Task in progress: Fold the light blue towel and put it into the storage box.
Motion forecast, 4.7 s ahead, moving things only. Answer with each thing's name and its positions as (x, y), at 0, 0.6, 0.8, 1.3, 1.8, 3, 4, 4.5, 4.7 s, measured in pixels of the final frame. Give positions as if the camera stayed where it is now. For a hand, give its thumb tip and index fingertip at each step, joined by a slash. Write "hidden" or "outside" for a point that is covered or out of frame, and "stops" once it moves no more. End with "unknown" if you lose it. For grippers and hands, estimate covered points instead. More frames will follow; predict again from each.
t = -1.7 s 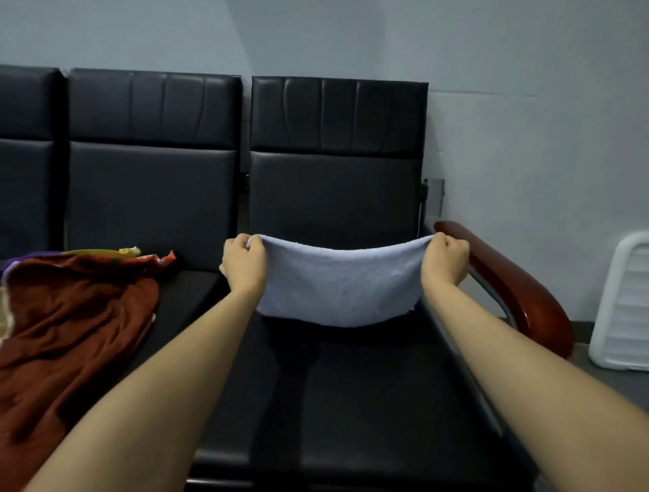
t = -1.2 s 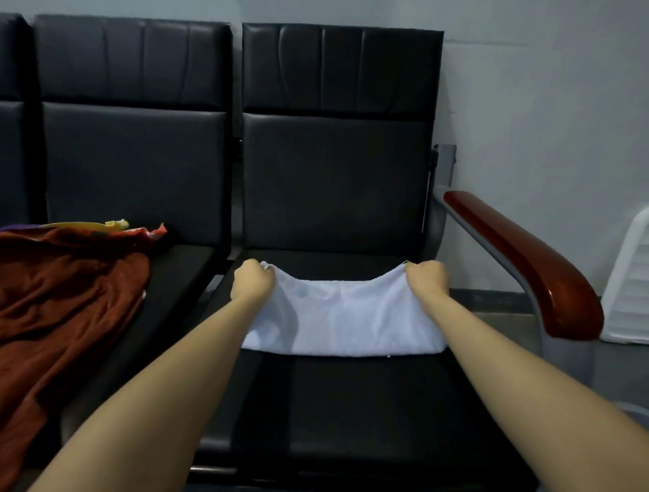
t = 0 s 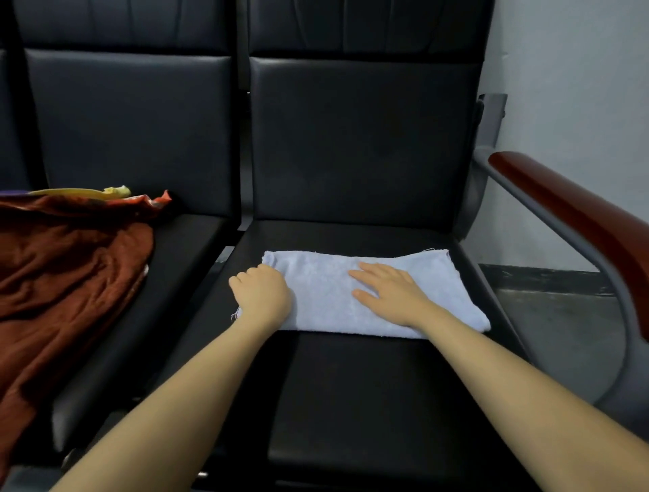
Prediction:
light blue towel: (350, 293) (341, 326) (370, 328) (407, 320) (387, 315) hidden outside outside outside
left hand: (266, 282)/(260, 279) (308, 252)/(299, 249) (358, 243)/(345, 248) (365, 283)/(352, 270) (349, 287)/(332, 284) outside outside outside outside
right hand: (354, 288)/(349, 268) (330, 288)/(326, 278) (383, 274)/(374, 269) (417, 287)/(437, 298) (395, 292)/(440, 294) outside outside outside outside

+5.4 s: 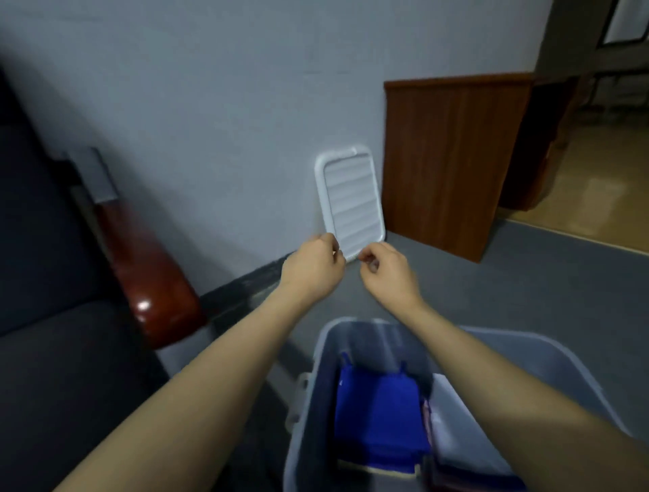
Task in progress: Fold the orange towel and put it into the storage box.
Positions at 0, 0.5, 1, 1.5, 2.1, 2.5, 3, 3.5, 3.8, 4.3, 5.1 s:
left hand: (338, 247)/(334, 248) outside unknown
right hand: (366, 265)/(358, 261) outside unknown

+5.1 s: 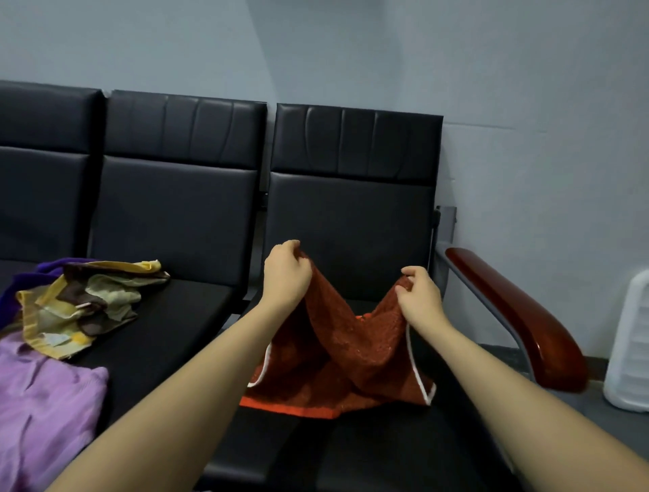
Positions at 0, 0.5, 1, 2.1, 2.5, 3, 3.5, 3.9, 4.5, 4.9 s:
orange towel: (345, 350) (345, 347) (353, 281) (364, 292) (369, 284) (361, 296) (363, 239) (361, 302) (350, 351) (347, 344)
left hand: (297, 256)/(296, 236) (279, 244)/(288, 236) (286, 179)/(287, 165) (273, 198)/(273, 193) (268, 191)/(266, 179) (274, 213)/(282, 205) (289, 193)/(297, 188) (272, 251)/(279, 260) (282, 300)/(277, 302) (279, 296)/(271, 298)
right hand: (401, 286)/(403, 271) (423, 260)/(426, 254) (467, 190)/(452, 190) (480, 207)/(467, 209) (495, 202)/(490, 200) (463, 223)/(449, 217) (455, 212)/(445, 197) (458, 263)/(448, 270) (416, 308)/(416, 315) (419, 308)/(420, 312)

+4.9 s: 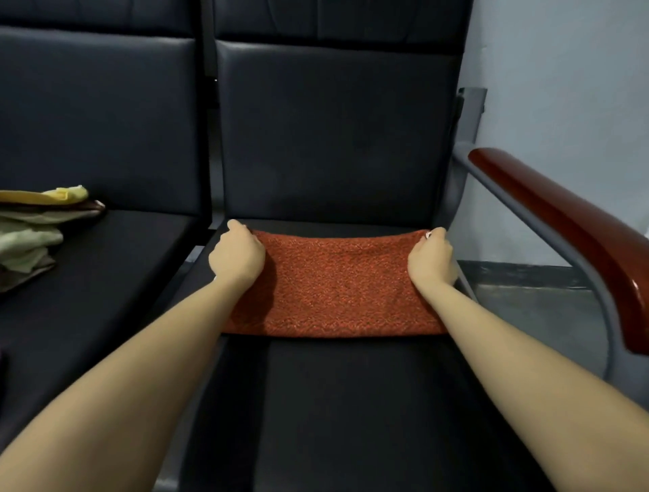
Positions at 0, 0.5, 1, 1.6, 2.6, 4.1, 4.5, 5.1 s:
orange towel: (337, 286) (325, 292) (318, 314) (313, 341) (356, 324) outside outside outside
left hand: (242, 230)/(233, 233) (257, 272)/(215, 261) (238, 281)/(217, 282) (304, 248)/(301, 252) (338, 291)/(310, 270) outside outside outside
right hand: (431, 235)/(432, 240) (341, 277)/(335, 256) (331, 305)/(328, 279) (346, 284)/(347, 275) (380, 291)/(427, 297) outside outside outside

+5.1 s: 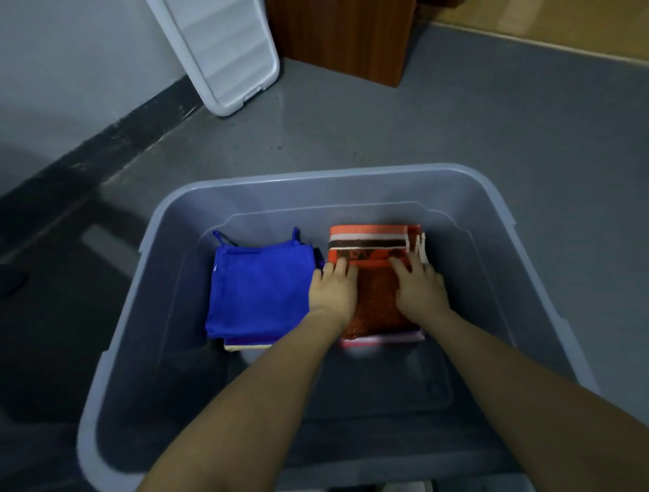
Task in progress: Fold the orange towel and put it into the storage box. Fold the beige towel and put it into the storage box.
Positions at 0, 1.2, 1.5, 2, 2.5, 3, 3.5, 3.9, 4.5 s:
orange towel: (375, 283) (324, 397) hidden hidden hidden hidden hidden hidden hidden
left hand: (345, 283)/(351, 265) outside unknown
right hand: (401, 284)/(391, 254) outside unknown

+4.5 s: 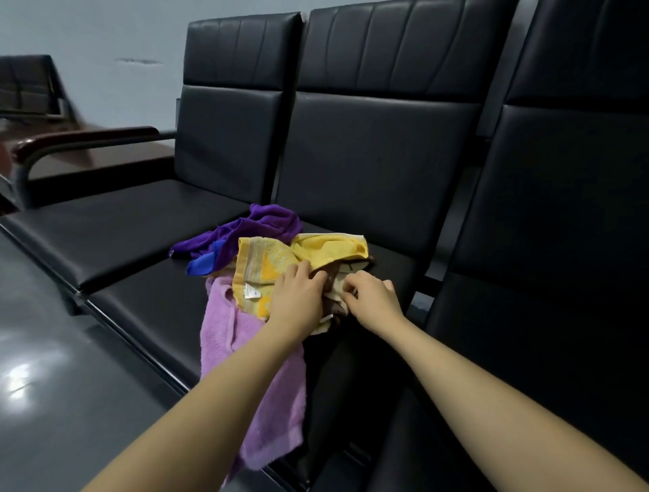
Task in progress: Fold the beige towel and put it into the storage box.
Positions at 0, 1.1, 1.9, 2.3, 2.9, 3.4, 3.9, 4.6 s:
beige towel: (337, 294) (585, 285) outside (645, 359) outside (639, 374) (588, 419) (569, 413)
left hand: (323, 286)/(325, 266) (611, 260)/(613, 247) (582, 262)/(585, 255) (546, 256)/(580, 249) (590, 193)/(615, 187) (567, 288)/(549, 297) (515, 351)/(513, 362) (501, 389)/(473, 362)
right hand: (344, 284)/(345, 288) outside outside outside outside outside outside (615, 433)/(592, 397)

